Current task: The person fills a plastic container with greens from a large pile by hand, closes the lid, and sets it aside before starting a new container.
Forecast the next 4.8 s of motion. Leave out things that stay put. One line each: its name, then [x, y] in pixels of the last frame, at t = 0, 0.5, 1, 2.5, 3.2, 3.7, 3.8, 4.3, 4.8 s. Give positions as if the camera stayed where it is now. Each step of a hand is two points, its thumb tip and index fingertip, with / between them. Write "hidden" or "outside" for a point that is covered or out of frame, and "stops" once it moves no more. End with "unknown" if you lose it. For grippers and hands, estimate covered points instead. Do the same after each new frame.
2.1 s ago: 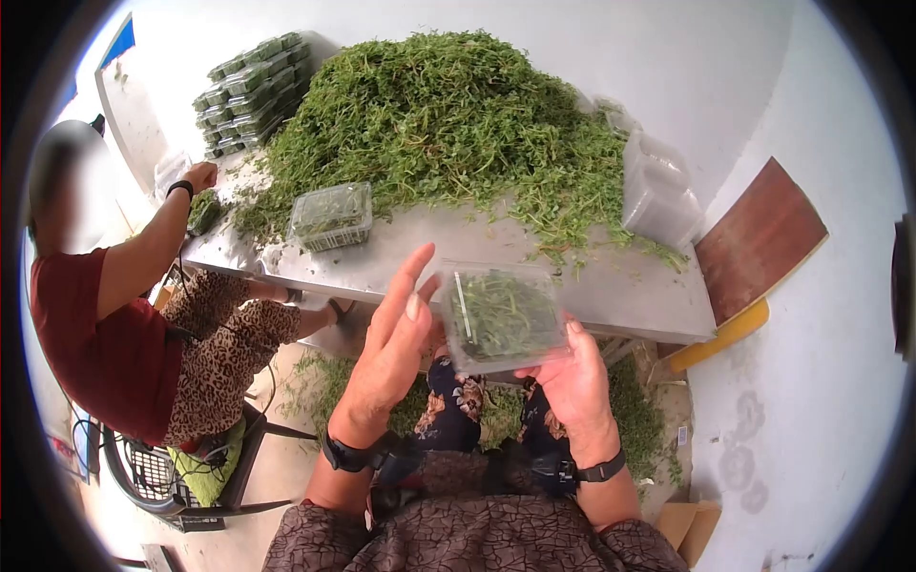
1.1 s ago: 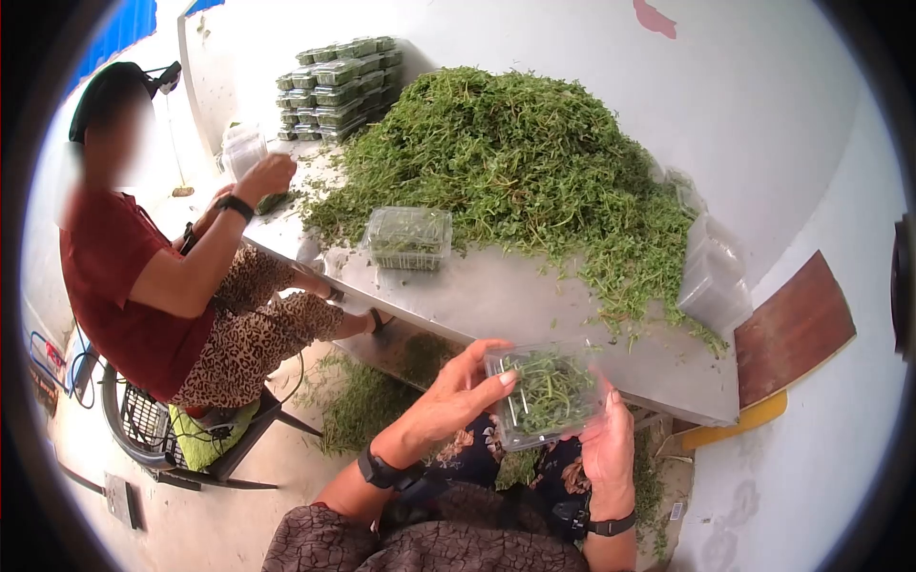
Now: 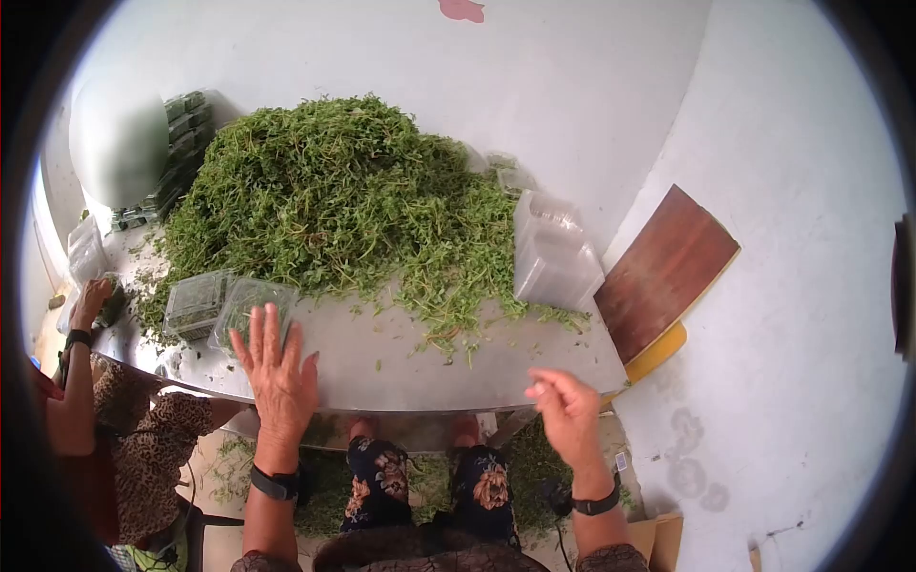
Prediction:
left hand: [304, 361]/[295, 328] [319, 370]/[323, 356] stops
right hand: [534, 389]/[525, 380] [569, 276]/[568, 260] [562, 269]/[555, 267] [561, 264]/[557, 261] [565, 254]/[564, 249] [568, 244]/[574, 238] [569, 236]/[574, 230] [577, 206]/[583, 204] [581, 200]/[586, 195]

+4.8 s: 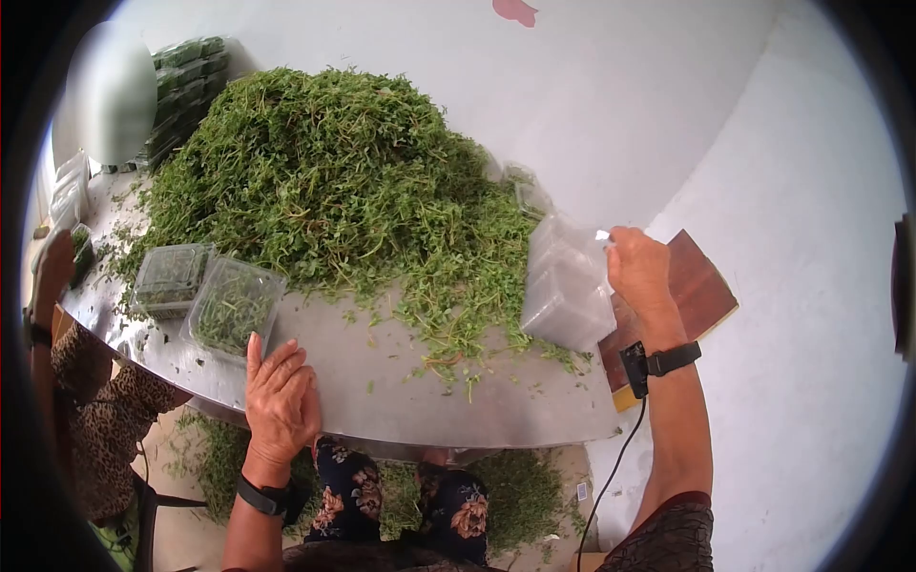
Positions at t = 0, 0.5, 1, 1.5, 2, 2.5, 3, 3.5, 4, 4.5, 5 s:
closed clear clamshell of greens: [236, 307] [236, 307] [231, 310] [201, 289] stops
open clear plastic clamshell: [575, 269] [579, 226] [425, 348] [415, 358] [384, 427] [407, 504] [403, 534] [405, 471] [353, 419] [335, 363] [327, 350]
left hand: [302, 382]/[306, 375] [305, 380]/[308, 374] [298, 372]/[297, 354] [299, 385]/[286, 356] [374, 481]/[334, 419] [352, 545]/[363, 488] [334, 545]/[358, 496] [335, 518]/[340, 464] [259, 434]/[234, 392] [366, 441]/[371, 406] [355, 407]/[367, 383]
right hand: [615, 242]/[622, 238] [634, 270]/[644, 254] [458, 428]/[459, 419] [456, 434]/[456, 428] [405, 530]/[398, 524] [492, 512]/[492, 475] [487, 489]/[488, 492] [497, 482]/[498, 488] [452, 454]/[450, 460] [421, 396]/[419, 408] [458, 297]/[483, 279]

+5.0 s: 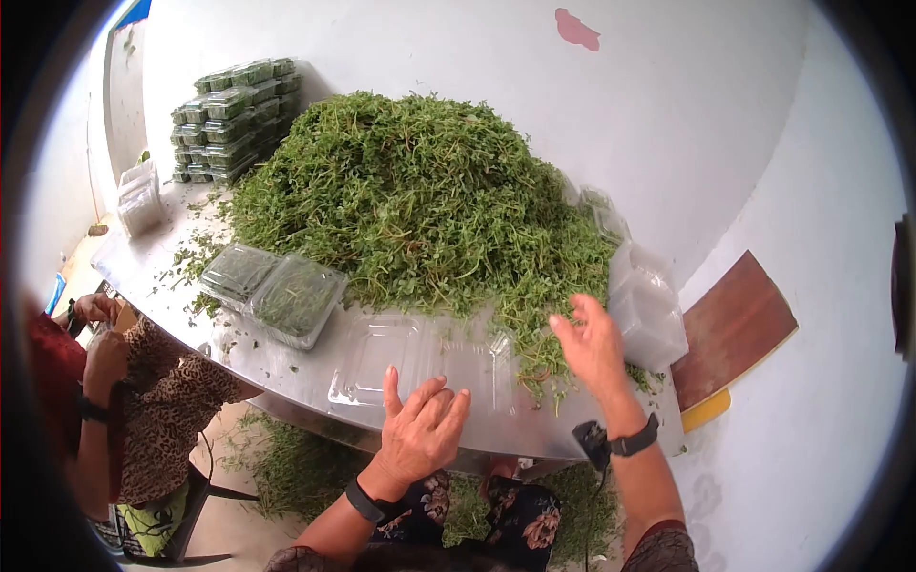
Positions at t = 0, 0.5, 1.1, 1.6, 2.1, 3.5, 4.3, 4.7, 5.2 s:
handful of leafy greens: hidden hidden [552, 295] [555, 323] [560, 309] [581, 386] [584, 386] [584, 385] [594, 384]
left hand: [450, 416]/[467, 395] [452, 426]/[465, 393] [452, 419]/[462, 393] [449, 420]/[468, 390] [449, 420]/[466, 393] [448, 415]/[464, 379] [445, 409]/[472, 392] [482, 413]/[511, 388] [590, 411]/[584, 363]
right hand: [551, 318]/[573, 302] [514, 257]/[536, 217] [575, 287]/[564, 273] [561, 332]/[568, 291] [568, 311]/[568, 293] [598, 372]/[594, 360] [597, 370]/[590, 359] [601, 368]/[593, 357] [604, 366]/[597, 358]

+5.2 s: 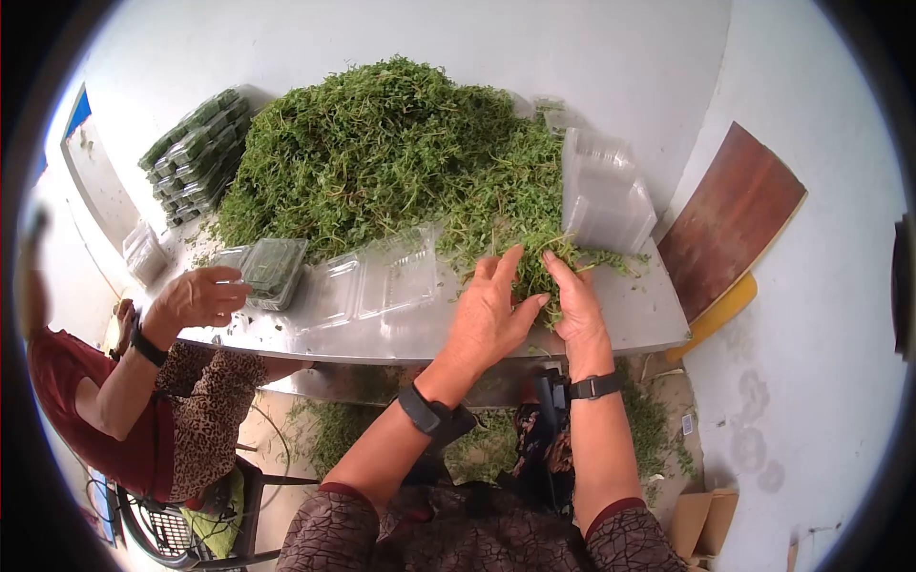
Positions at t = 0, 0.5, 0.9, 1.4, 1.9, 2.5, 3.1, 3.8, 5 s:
handful of leafy greens: [538, 272] [530, 277] [532, 278] [534, 277] [534, 279] [527, 277] [529, 284] [533, 282] [367, 205]
left hand: [539, 301]/[518, 251] [503, 280]/[506, 264] [498, 278]/[503, 259] [529, 294]/[509, 256] [524, 295]/[507, 256] [498, 278]/[500, 259] [515, 287]/[500, 258] [509, 284]/[504, 263] [351, 209]/[347, 197]
right hand: [548, 251]/[544, 246] [557, 245]/[544, 244] [570, 244]/[544, 243] [571, 245]/[547, 240] [561, 251]/[533, 250] [571, 244]/[542, 241] [547, 256]/[533, 250] [541, 259]/[539, 251] [561, 243]/[545, 250]

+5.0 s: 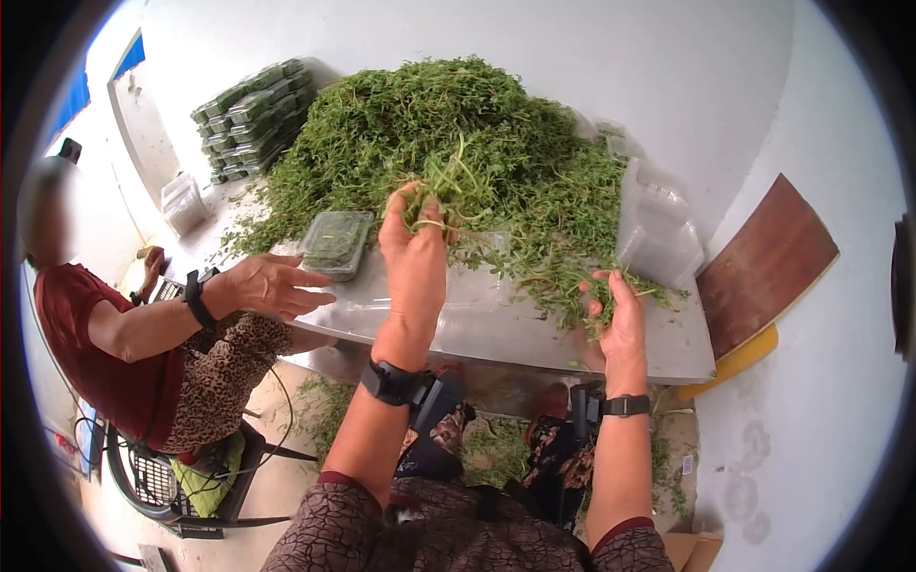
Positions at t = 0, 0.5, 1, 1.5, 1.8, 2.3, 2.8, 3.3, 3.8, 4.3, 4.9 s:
handful of leafy greens: [444, 197] [474, 273] stops
small bunch of green sprigs: [598, 297] [597, 299] [595, 298] [588, 302] [588, 302] [592, 302] [593, 301] [597, 300] [513, 258] [487, 277] [479, 278]
left hand: [433, 199]/[430, 186] [438, 280]/[454, 236] [452, 292]/[451, 273] [476, 326]/[458, 326] [462, 295]/[451, 292] [481, 286]/[471, 291] [499, 321]/[495, 314] [512, 437]/[498, 431] [506, 432]/[498, 430] [513, 419]/[509, 420] [520, 406]/[518, 415]
right hand: [618, 268]/[601, 272] [614, 267]/[598, 275] [610, 269]/[598, 276] [608, 271]/[595, 276] [606, 269]/[594, 276] [606, 270]/[594, 275] [608, 268]/[595, 273] [605, 272]/[592, 279] [498, 224]/[498, 234] [488, 277]/[487, 255] [504, 209]/[503, 195]

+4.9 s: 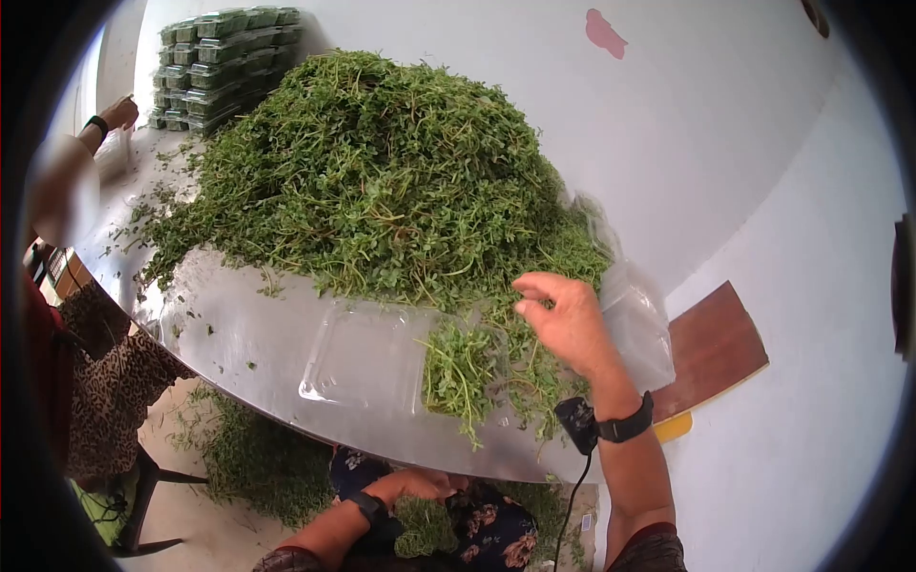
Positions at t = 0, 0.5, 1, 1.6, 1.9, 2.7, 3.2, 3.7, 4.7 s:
clump of leafy greens: hidden hidden [531, 244] [583, 347] [587, 373] [559, 369] [600, 358] [569, 355] [557, 382]
left hand: [465, 492]/[457, 495] [462, 489]/[467, 482] [450, 483]/[457, 479] [461, 488]/[466, 487] [434, 484]/[434, 479] [417, 480]/[418, 474] [416, 477]/[415, 470] [414, 476]/[413, 469] [411, 495]/[406, 490]
right hand: [518, 307]/[517, 285] [494, 229]/[512, 187] [534, 251]/[525, 236] [604, 353]/[593, 338] [607, 377]/[601, 362] [561, 391]/[569, 360] [610, 357]/[610, 345] [569, 360]/[569, 343] [524, 427]/[515, 424]

